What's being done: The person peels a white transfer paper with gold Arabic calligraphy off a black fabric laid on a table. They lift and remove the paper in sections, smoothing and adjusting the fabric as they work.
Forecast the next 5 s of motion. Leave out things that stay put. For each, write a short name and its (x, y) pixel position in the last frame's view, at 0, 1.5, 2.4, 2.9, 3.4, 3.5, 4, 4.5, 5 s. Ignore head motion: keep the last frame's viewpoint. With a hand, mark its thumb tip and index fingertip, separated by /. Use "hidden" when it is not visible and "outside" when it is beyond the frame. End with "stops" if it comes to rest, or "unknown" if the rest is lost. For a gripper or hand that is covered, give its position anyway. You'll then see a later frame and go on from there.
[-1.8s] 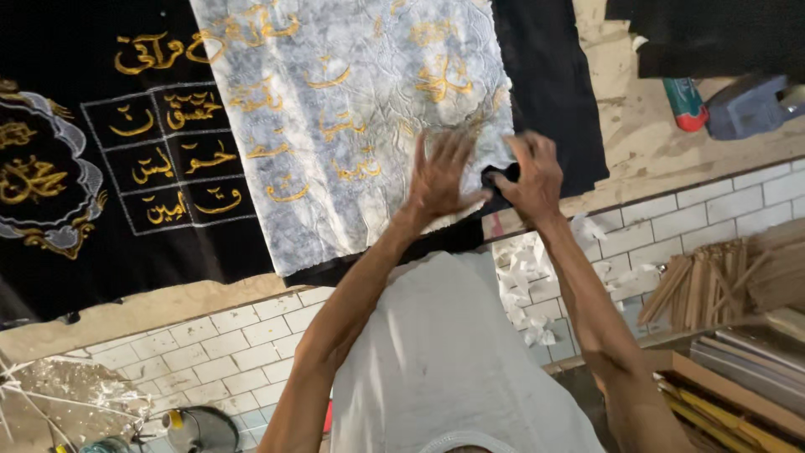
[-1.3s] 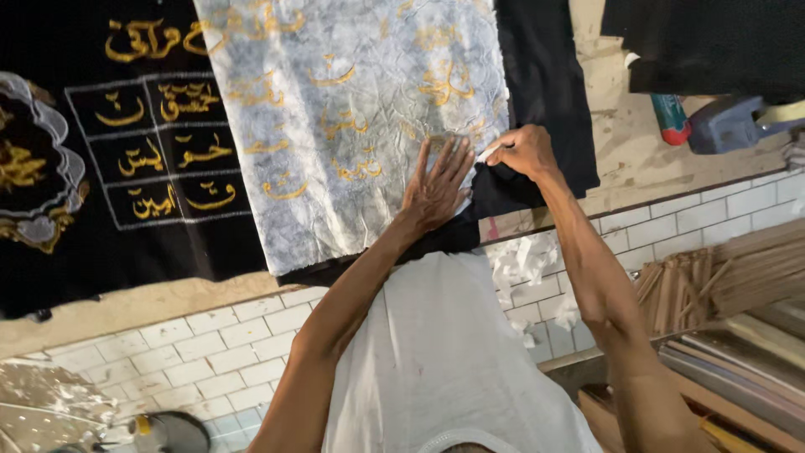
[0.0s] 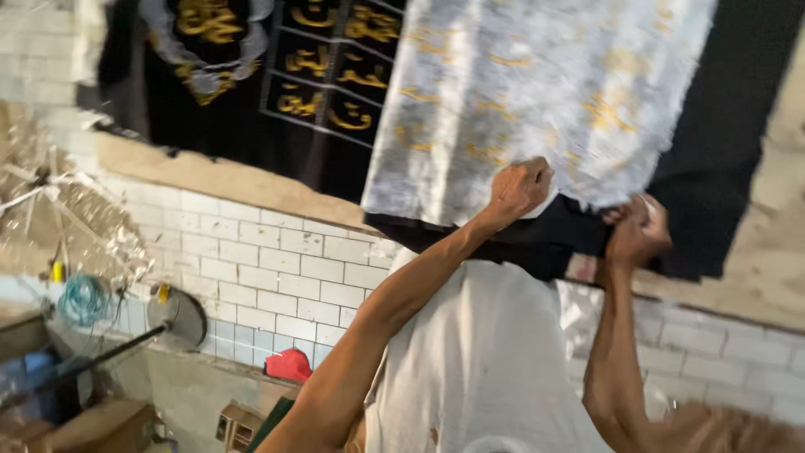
black embroidered fabric with white backing: (553, 94) (545, 111) (553, 104) (559, 102) (558, 96) (554, 100) (553, 111) stops
torn strip of white paper: (528, 201) (343, 156) (360, 175) (343, 169) (290, 214) (265, 237) hidden hidden hidden
small white paper scrap: (642, 209) (584, 205) (592, 204) (604, 204) (601, 205) (602, 207) hidden hidden hidden
left hand: (554, 167)/(550, 168) (324, 133)/(307, 125) (328, 167)/(322, 159) (369, 165)/(339, 158) (300, 227)/(298, 225) (274, 248)/(270, 246) (500, 203)/(511, 181) (509, 215)/(517, 179) (512, 213)/(519, 178)
right hand: (638, 191)/(636, 189) (576, 197)/(577, 191) (585, 199)/(584, 194) (591, 195)/(590, 192) (587, 194)/(586, 191) (591, 198)/(591, 192) (523, 211)/(528, 197) (527, 204)/(527, 201) (591, 202)/(588, 204)

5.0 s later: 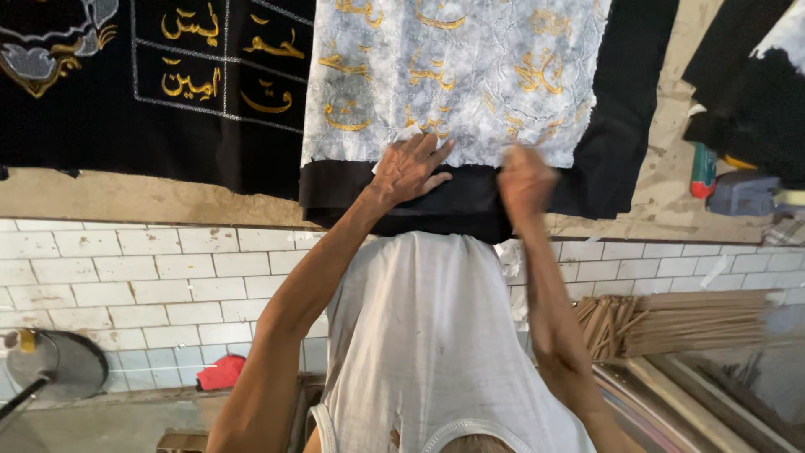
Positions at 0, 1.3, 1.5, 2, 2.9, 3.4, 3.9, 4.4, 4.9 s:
left hand: (447, 178)/(451, 142) (425, 60)/(437, 41) outside outside outside outside outside outside outside
right hand: (515, 158)/(513, 160) (545, 183)/(549, 174) (533, 12)/outside outside (544, 38)/(550, 34) outside outside outside outside

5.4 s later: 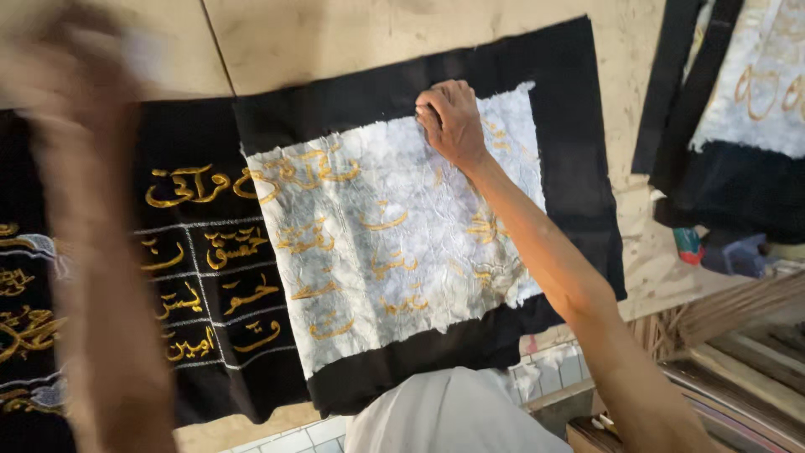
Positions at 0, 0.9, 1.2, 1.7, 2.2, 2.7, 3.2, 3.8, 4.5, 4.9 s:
wide torn strip of white paper: (132, 57) (407, 91) (405, 92) (417, 209) (343, 136) (342, 143) (319, 138) stops
narrow strip of white paper: (528, 138) (522, 141) (588, 253) (480, 212) (418, 105) (437, 106) (413, 69) (416, 78) (409, 71) (413, 76)
left hand: (104, 11)/(91, 8) (477, 86)/(502, 75) (469, 83)/(494, 72) (462, 223)/(476, 199) (399, 120)/(413, 80) (421, 106)/(442, 80) (407, 88)/(421, 61) (405, 95)/(421, 63) (405, 87)/(418, 55) (407, 91)/(420, 55)
right hand: (414, 101)/(416, 98) (523, 145)/(531, 140) (600, 264)/(601, 261) (508, 199)/(494, 195) (471, 120)/(480, 112) (506, 108)/(503, 105) (446, 134)/(439, 103) (440, 145)/(440, 113) (441, 144)/(436, 114) (438, 140)/(444, 132)

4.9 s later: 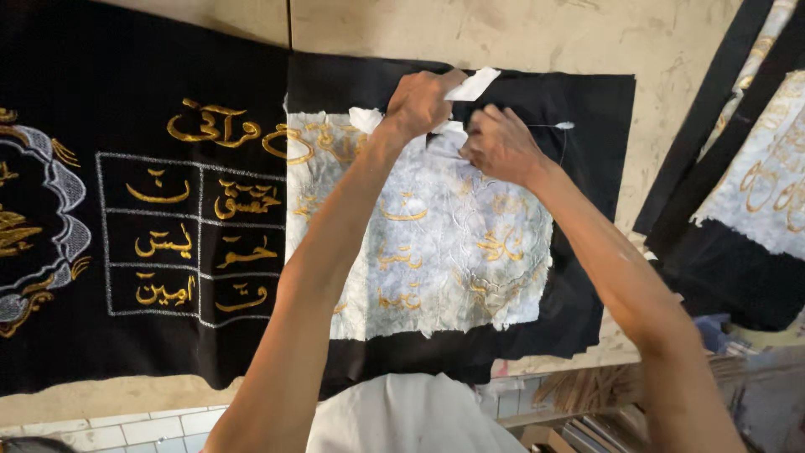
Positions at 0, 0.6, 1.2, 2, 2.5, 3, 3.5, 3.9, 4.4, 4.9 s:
wide torn strip of white paper: (367, 121) (358, 129) (349, 226) (358, 225) (353, 222) (356, 225) (357, 226) (355, 224) (349, 215) (357, 209)
narrow strip of white paper: (473, 86) (463, 102) (437, 193) (444, 191) (444, 200) (445, 200) (446, 200) (446, 218) (438, 213) (446, 217)
crumpled white paper scraps: (447, 142) (450, 171) (575, 131) (639, 140) (496, 139) (511, 140) (528, 119) (589, 287) hidden hidden
left hand: (455, 98)/(476, 68) (445, 120)/(466, 77) (405, 200)/(420, 162) (411, 198)/(425, 162) (414, 202)/(429, 169) (418, 205)/(430, 171) (418, 210)/(431, 172) (421, 217)/(438, 185) (416, 204)/(437, 179) (443, 219)/(449, 195)
right hand: (466, 153)/(475, 148) (451, 204)/(450, 155) (568, 131)/(574, 128) (647, 131)/(646, 121) (489, 120)/(488, 116) (496, 118)/(497, 103) (525, 97)/(524, 97) (589, 276)/(595, 267) (468, 137)/(479, 136) (593, 314)/(594, 309)

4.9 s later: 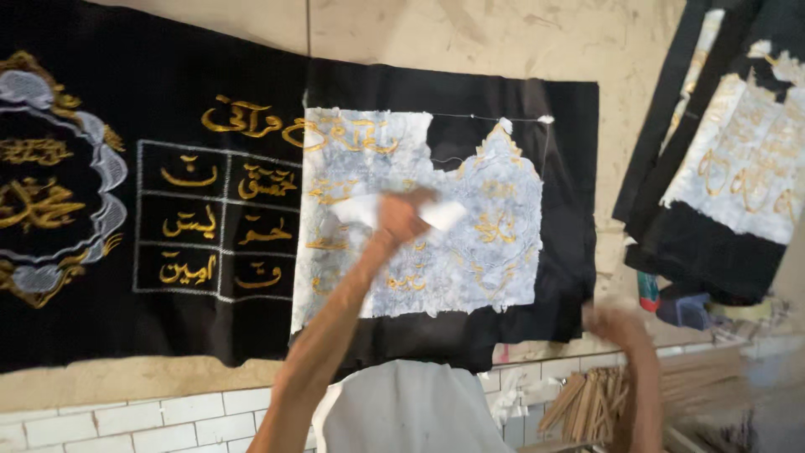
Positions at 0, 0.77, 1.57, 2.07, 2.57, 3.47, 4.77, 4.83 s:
black embroidered fabric with white backing: (447, 220) (447, 220) (447, 220) (447, 220) (435, 232) (433, 229) (429, 216) (429, 216)
ragged white paper piece: (390, 130) (375, 129) (249, 109) hidden hidden hidden hidden hidden
left hand: (440, 218)/(445, 195) (443, 173)/(442, 142) (228, 114)/(236, 146) (468, 362)/(477, 336) (367, 286)/(344, 251) (471, 317)/(481, 273) (475, 321)/(490, 268) (475, 321)/(490, 268)
right hand: (585, 309)/(586, 306) (455, 147)/(454, 126) (444, 134)/(438, 126) (512, 337)/(509, 335) (497, 314)/(515, 294) (516, 313)/(524, 297) (514, 285)/(515, 285) (516, 287)/(518, 287)

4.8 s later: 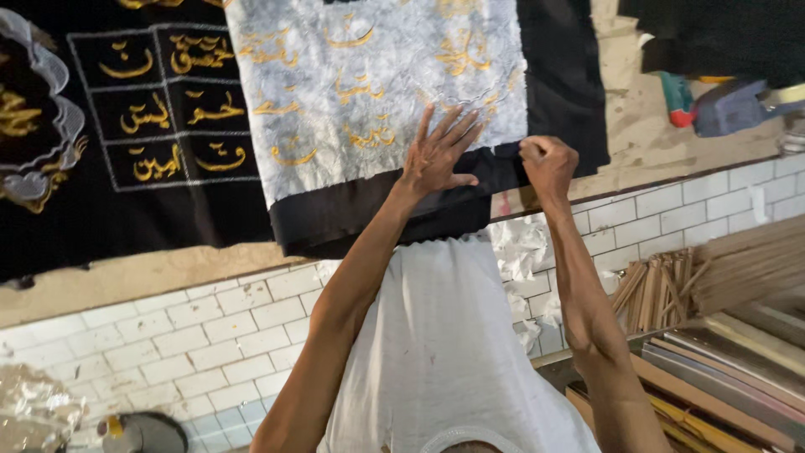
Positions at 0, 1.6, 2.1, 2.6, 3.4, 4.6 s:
black embroidered fabric with white backing: (402, 76) (402, 76) (357, 69) (276, 88) (133, 122) (133, 122)
left hand: (479, 186)/(483, 120) (471, 163)/(472, 120) (307, 91)/(274, 74) unknown
right hand: (519, 139)/(522, 138) (578, 135)/(582, 132) (455, 158)/(454, 148) (454, 184)/(459, 152) (411, 149)/(416, 150) (496, 137)/(497, 137)

